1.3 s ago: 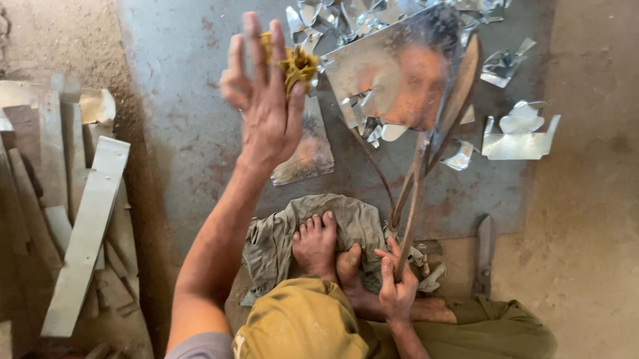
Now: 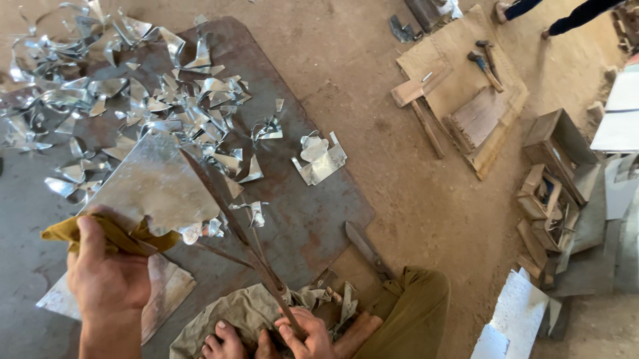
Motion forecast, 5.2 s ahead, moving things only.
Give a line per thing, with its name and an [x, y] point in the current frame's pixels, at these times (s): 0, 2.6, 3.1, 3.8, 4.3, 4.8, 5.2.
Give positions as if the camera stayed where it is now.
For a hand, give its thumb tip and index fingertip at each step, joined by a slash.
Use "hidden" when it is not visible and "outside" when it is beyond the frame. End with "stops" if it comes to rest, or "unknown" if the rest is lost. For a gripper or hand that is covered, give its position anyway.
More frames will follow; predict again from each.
shiny metal sheet with petal-shaped edge: [158, 184] hidden hidden [174, 179] [196, 174] [198, 178] [229, 156]
yellow rag: [125, 236] hidden hidden [158, 220] [167, 211] [154, 206] [153, 138]
large rusty metal shears: [250, 254] hidden hidden [262, 221] [269, 204] [273, 213] [273, 214]

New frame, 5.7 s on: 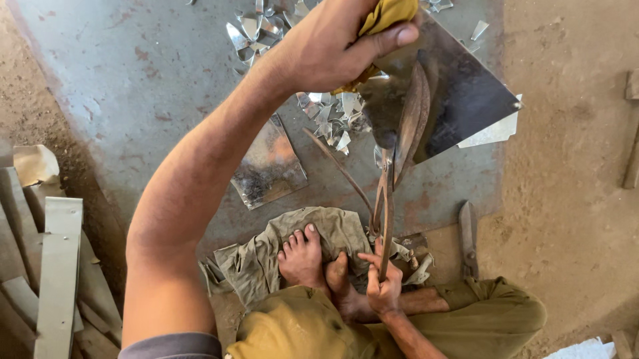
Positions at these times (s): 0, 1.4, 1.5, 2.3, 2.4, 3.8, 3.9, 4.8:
shiny metal sheet with petal-shaped edge: [434, 90] [381, 83] [395, 86] [386, 98] [382, 99] [386, 114] [386, 112] [373, 126]
yellow rag: [387, 18] [313, 87] [322, 65] [307, 81] [304, 83] [346, 92] [350, 80] [332, 102]
large rusty metal shears: [390, 165] [393, 166] [392, 171] [391, 173] [389, 173] [387, 178] stops
left hand: [404, 36]/[401, 21] [324, 72]/[335, 79] [340, 55]/[345, 66] [327, 72]/[334, 78] [319, 76]/[319, 71] [370, 104]/[356, 114] [370, 95]/[353, 102] [347, 107]/[331, 98]
right hand: [374, 266]/[364, 255] [379, 274]/[378, 258] [382, 283]/[375, 271] [378, 264]/[372, 252] [377, 261]/[371, 249] [387, 292]/[376, 278] [384, 287]/[374, 271] [372, 255]/[388, 229]

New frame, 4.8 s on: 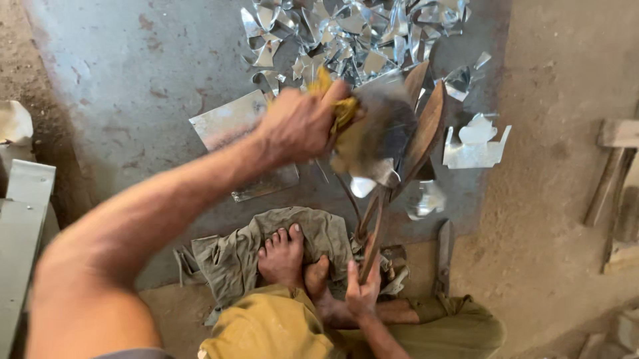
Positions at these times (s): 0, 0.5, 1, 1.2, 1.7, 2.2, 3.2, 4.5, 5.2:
shiny metal sheet with petal-shaped edge: [374, 135] [365, 161] [356, 159] [356, 159] [352, 152] [354, 157] [279, 61] [360, 101] [357, 112]
yellow rag: [337, 105] [328, 194] [316, 158] [313, 155] [311, 151] [310, 154] [191, 32] [339, 52] [363, 68]
large rusty metal shears: [385, 191] [393, 200] [390, 194] [391, 188] [396, 193] [397, 196] [397, 196] [390, 169] [388, 165]
left hand: [352, 112]/[337, 101] [341, 155]/[343, 160] [337, 153]/[340, 158] [336, 150]/[339, 149] [333, 152]/[334, 156] [334, 154]/[334, 156] [228, 27]/[222, 22] [355, 68]/[322, 65] [375, 87]/[349, 72]
right hand: [352, 262]/[371, 238] [351, 292]/[361, 266] [346, 277]/[360, 255] [347, 253]/[373, 233] [349, 261]/[376, 240] [345, 274]/[378, 252] [359, 238]/[445, 215] [344, 301]/[347, 294] [349, 299]/[349, 291]

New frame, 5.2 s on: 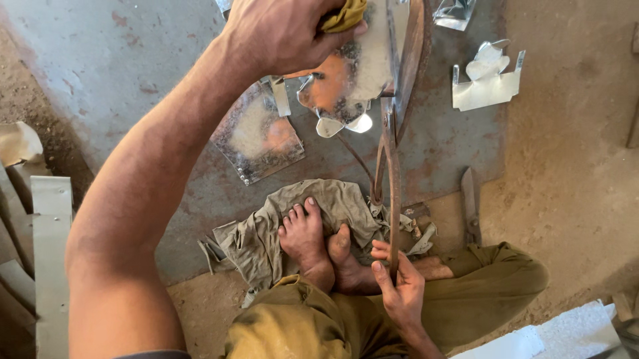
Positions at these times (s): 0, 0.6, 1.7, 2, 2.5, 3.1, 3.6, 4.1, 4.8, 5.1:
shiny metal sheet with petal-shaped edge: [347, 65] [354, 65] [345, 74] [342, 83] [345, 84] [343, 76] [342, 76] [359, 70] [364, 81] [359, 81]
yellow rag: [344, 14] [346, 11] [273, 70] [269, 81] [265, 79] [272, 78] [274, 78] [313, 111] [327, 129] [313, 123]
large rusty metal shears: [390, 115] [391, 125] [391, 124] [389, 133] [390, 134] [389, 123] [391, 122] [394, 131] [396, 137] [396, 141]
left hand: [361, 31]/[331, 23] [359, 31]/[342, 15] [295, 60]/[285, 47] [295, 71]/[289, 62] [293, 70]/[282, 54] [295, 65]/[286, 53] [297, 66]/[291, 60] [316, 74]/[314, 80] [320, 93]/[320, 100] [313, 95]/[308, 95]
right hand: [377, 264]/[375, 256] [373, 239]/[385, 212] [373, 238]/[386, 209] [368, 231]/[383, 201] [371, 234]/[383, 202] [374, 220]/[377, 201] [370, 219]/[369, 208] [385, 294]/[389, 260] [395, 290]/[390, 263] [389, 254]/[384, 228]

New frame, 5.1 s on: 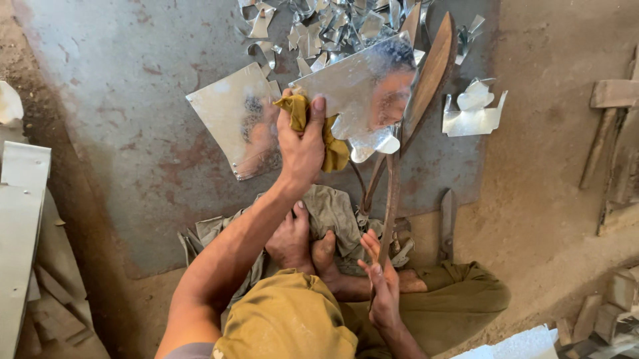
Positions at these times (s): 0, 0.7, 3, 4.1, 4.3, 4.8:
shiny metal sheet with petal-shaped edge: [364, 95] [381, 66] [397, 88] [394, 110] [395, 113] [392, 120]
yellow rag: [315, 128] [337, 28] hidden [373, 136] [383, 143] [379, 148]
large rusty metal shears: [394, 155] [389, 140] [387, 140] [391, 147] stops
left hand: [319, 101]/[313, 101] [355, 36]/[345, 16] [416, 31]/[406, 25] [355, 98]/[369, 109] [364, 101]/[375, 112] [363, 107]/[375, 113]
right hand: [371, 263]/[367, 238] [353, 250]/[367, 220] [356, 249]/[369, 222] [355, 233]/[374, 199] stops

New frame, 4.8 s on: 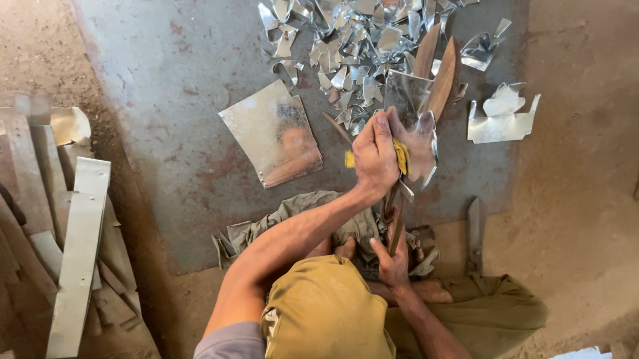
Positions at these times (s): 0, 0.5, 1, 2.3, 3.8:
shiny metal sheet with petal-shaped edge: [411, 130] [413, 140] [404, 146] [373, 68] [299, 220]
yellow rag: [398, 157] [399, 160] [389, 174] [372, 154] [208, 188]
left hand: [382, 118]/[395, 122] [382, 122]/[396, 121] [374, 136]/[383, 137] [379, 99]/[380, 116] [280, 197]/[262, 207]
right hand: [374, 241]/[396, 207] [380, 235]/[397, 207] [381, 247]/[404, 221] [387, 269]/[424, 240] [331, 204]/[332, 202]

